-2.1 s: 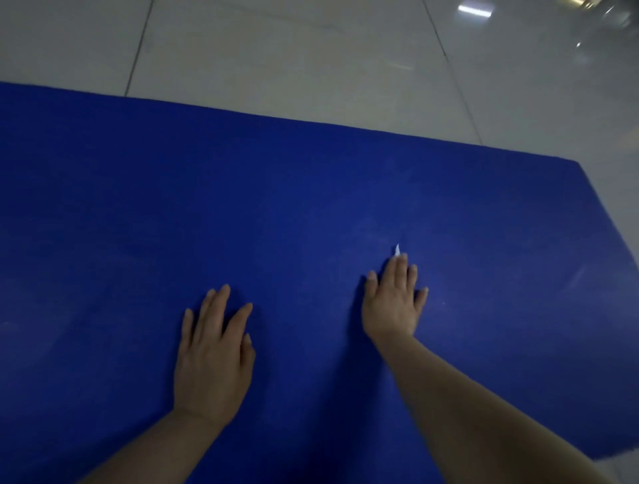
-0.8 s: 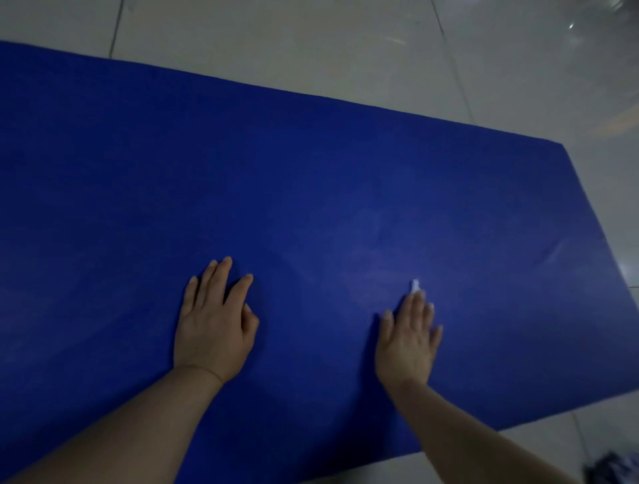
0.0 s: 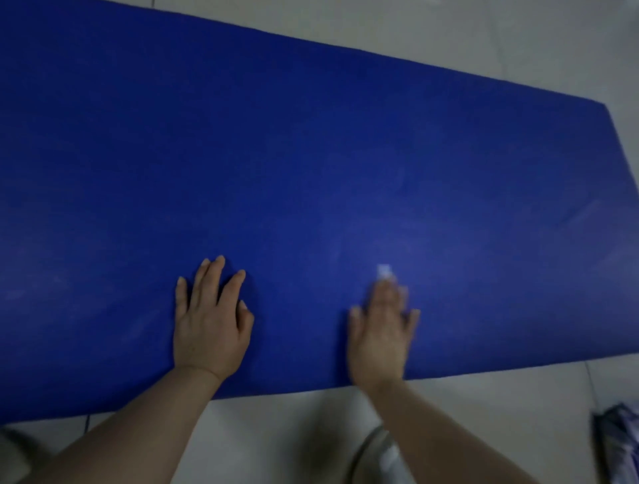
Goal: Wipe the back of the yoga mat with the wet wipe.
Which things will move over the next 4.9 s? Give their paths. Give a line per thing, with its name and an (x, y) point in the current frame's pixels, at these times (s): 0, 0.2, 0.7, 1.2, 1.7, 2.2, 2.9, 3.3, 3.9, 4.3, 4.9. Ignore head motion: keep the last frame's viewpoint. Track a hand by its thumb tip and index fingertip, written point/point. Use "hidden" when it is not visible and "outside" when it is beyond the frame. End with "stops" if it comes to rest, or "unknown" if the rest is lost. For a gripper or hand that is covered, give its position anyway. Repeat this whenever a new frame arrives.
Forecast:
white wet wipe: (384, 273) (296, 295) (379, 285) (399, 305) (374, 306) (365, 297) (465, 271) (483, 243) (395, 210) (436, 211) (406, 175)
left hand: (238, 302)/(234, 278) (238, 301)/(233, 276) (238, 300)/(234, 273) (234, 298)/(233, 275) (237, 298)/(234, 276) (301, 301)/(303, 284) (308, 301)/(302, 286) (308, 301)/(301, 286) (310, 300)/(302, 286) (311, 295)/(308, 285) (312, 220)/(307, 195)
right hand: (359, 308)/(386, 279) (288, 345)/(302, 302) (355, 319)/(380, 289) (372, 337)/(402, 308) (356, 352)/(376, 311) (355, 345)/(365, 306) (439, 293)/(465, 272) (463, 262)/(486, 246) (383, 241)/(394, 212) (410, 236)/(434, 215) (395, 201)/(409, 176)

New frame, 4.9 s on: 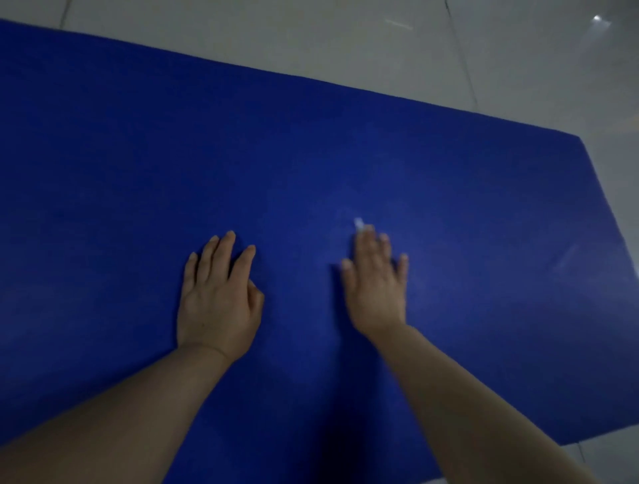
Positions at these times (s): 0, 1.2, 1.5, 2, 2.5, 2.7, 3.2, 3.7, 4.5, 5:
white wet wipe: (360, 226) (280, 211) (378, 199) (343, 194) (301, 197) (324, 193) (367, 169) (377, 154) (370, 138) (359, 132)
left hand: (245, 283)/(242, 250) (246, 282)/(243, 247) (244, 281)/(241, 248) (245, 280)/(243, 246) (245, 282)/(242, 246) (245, 279)/(242, 247) (247, 276)/(243, 248) (247, 276)/(244, 248) (227, 205)/(220, 180) (229, 199)/(225, 170)
right hand: (348, 259)/(366, 225) (263, 255)/(279, 215) (348, 221)/(377, 201) (319, 222)/(345, 195) (276, 233)/(298, 203) (307, 225)/(328, 194) (345, 193)/(369, 172) (350, 171)/(379, 157) (350, 159)/(374, 138) (334, 156)/(358, 138)

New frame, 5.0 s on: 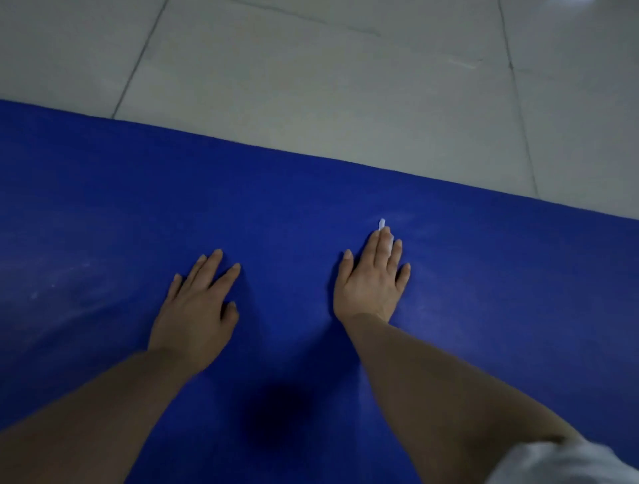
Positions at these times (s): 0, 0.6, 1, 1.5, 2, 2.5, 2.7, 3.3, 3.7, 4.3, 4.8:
white wet wipe: (382, 227) (381, 225) (311, 201) (406, 188) (403, 183) (269, 160) (345, 151) (356, 148) (404, 172) (388, 184) (461, 205)
left hand: (233, 296)/(237, 260) (231, 259)/(232, 234) (236, 263)/(234, 237) (230, 260)/(230, 231) (230, 229)/(232, 208) (246, 201)/(236, 179) stops
right hand: (351, 252)/(382, 230) (351, 255)/(380, 232) (287, 232)/(316, 200) (382, 208)/(410, 193) (374, 209)/(403, 191) (267, 190)/(273, 173) (341, 176)/(346, 155) (341, 170)/(354, 148) (404, 222)/(409, 174) (401, 234)/(397, 184) (442, 228)/(464, 209)

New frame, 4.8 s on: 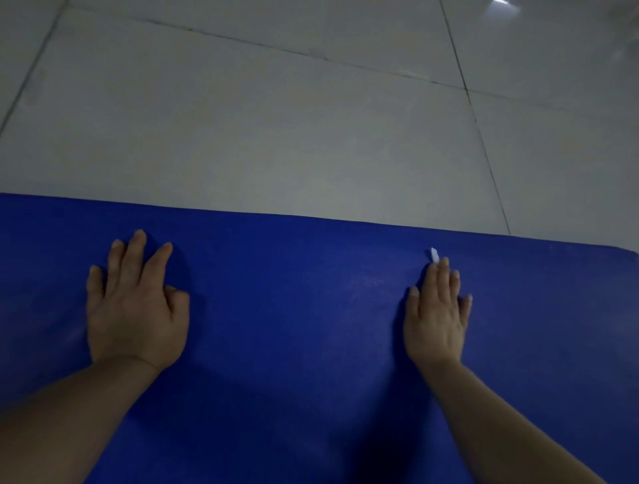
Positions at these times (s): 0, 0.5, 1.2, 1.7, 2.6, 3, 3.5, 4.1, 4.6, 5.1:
white wet wipe: (434, 257) (436, 256) (439, 224) (358, 265) (380, 329) (395, 325) (376, 407) (489, 421) (518, 434) (542, 473)
left hand: (169, 287)/(159, 249) (253, 310)/(254, 279) (267, 309)/(262, 274) (266, 309)/(262, 273) (266, 307)/(265, 269) (309, 438)/(310, 387) (312, 437)/(310, 383) (312, 439)/(312, 384) outside/(313, 466) outside
right hand: (417, 287)/(438, 260) (404, 285)/(434, 259) (430, 249)/(444, 230) (364, 311)/(364, 272) (381, 383)/(380, 329) (397, 379)/(397, 317) (381, 473)/(381, 401) (475, 464)/(492, 415) (493, 468)/(516, 429) outside/(540, 466)

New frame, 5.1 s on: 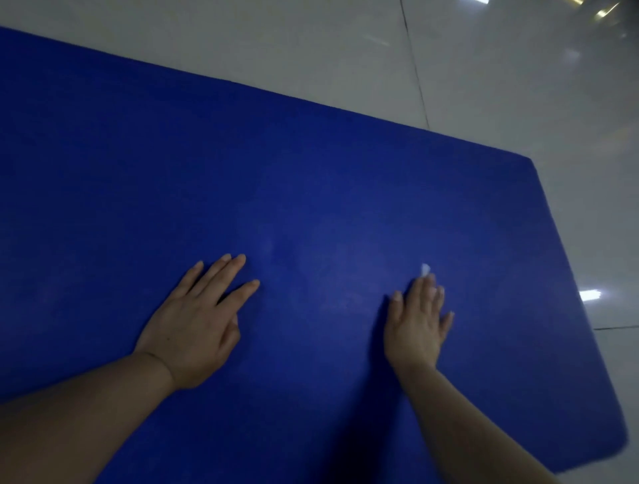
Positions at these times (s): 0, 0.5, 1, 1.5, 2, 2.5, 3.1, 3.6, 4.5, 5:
white wet wipe: (425, 271) (362, 297) (286, 347) (329, 310) (283, 386) (365, 389) (464, 407) (493, 404) (489, 440) (490, 414)
left hand: (232, 314)/(247, 284) (233, 312)/(246, 283) (233, 311)/(246, 282) (233, 309)/(244, 281) (220, 422)/(220, 371) (217, 420)/(217, 370) (218, 418)/(216, 368) (221, 417)/(215, 369) (217, 416)/(213, 370) (260, 406)/(259, 360)
right hand: (400, 293)/(427, 273) (343, 343)/(361, 307) (290, 411)/(293, 353) (323, 358)/(332, 318) (283, 451)/(291, 391) (347, 447)/(366, 396) (439, 438)/(466, 411) (456, 423)/(489, 402) (490, 446)/(497, 400) (483, 457)/(493, 411)

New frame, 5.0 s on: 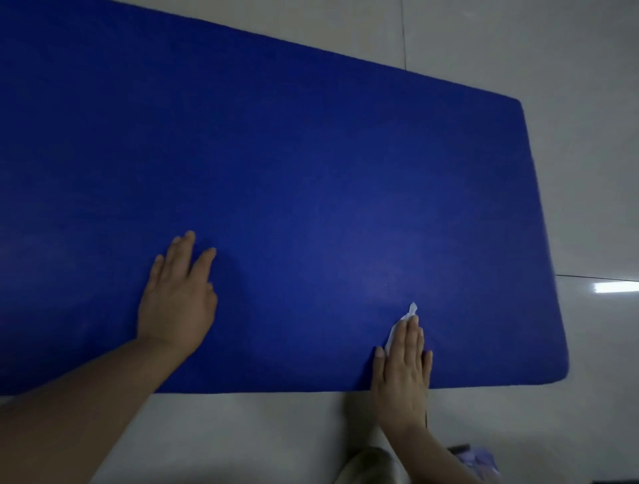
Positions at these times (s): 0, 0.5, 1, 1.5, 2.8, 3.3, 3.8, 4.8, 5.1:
white wet wipe: (405, 319) (474, 306) (463, 297) (460, 278) (545, 335) (523, 333) (497, 318) (486, 263) (441, 276)
left hand: (200, 287)/(202, 253) (250, 286)/(245, 256) (250, 287)/(242, 257) (250, 288)/(242, 257) (334, 307)/(330, 278) stops
right hand: (385, 347)/(409, 318) (463, 338)/(477, 308) (452, 332)/(464, 305) (445, 308)/(457, 279) (526, 343)/(552, 329) (508, 349)/(527, 330) (489, 350)/(496, 321) (481, 287)/(485, 262) (437, 307)/(437, 279)

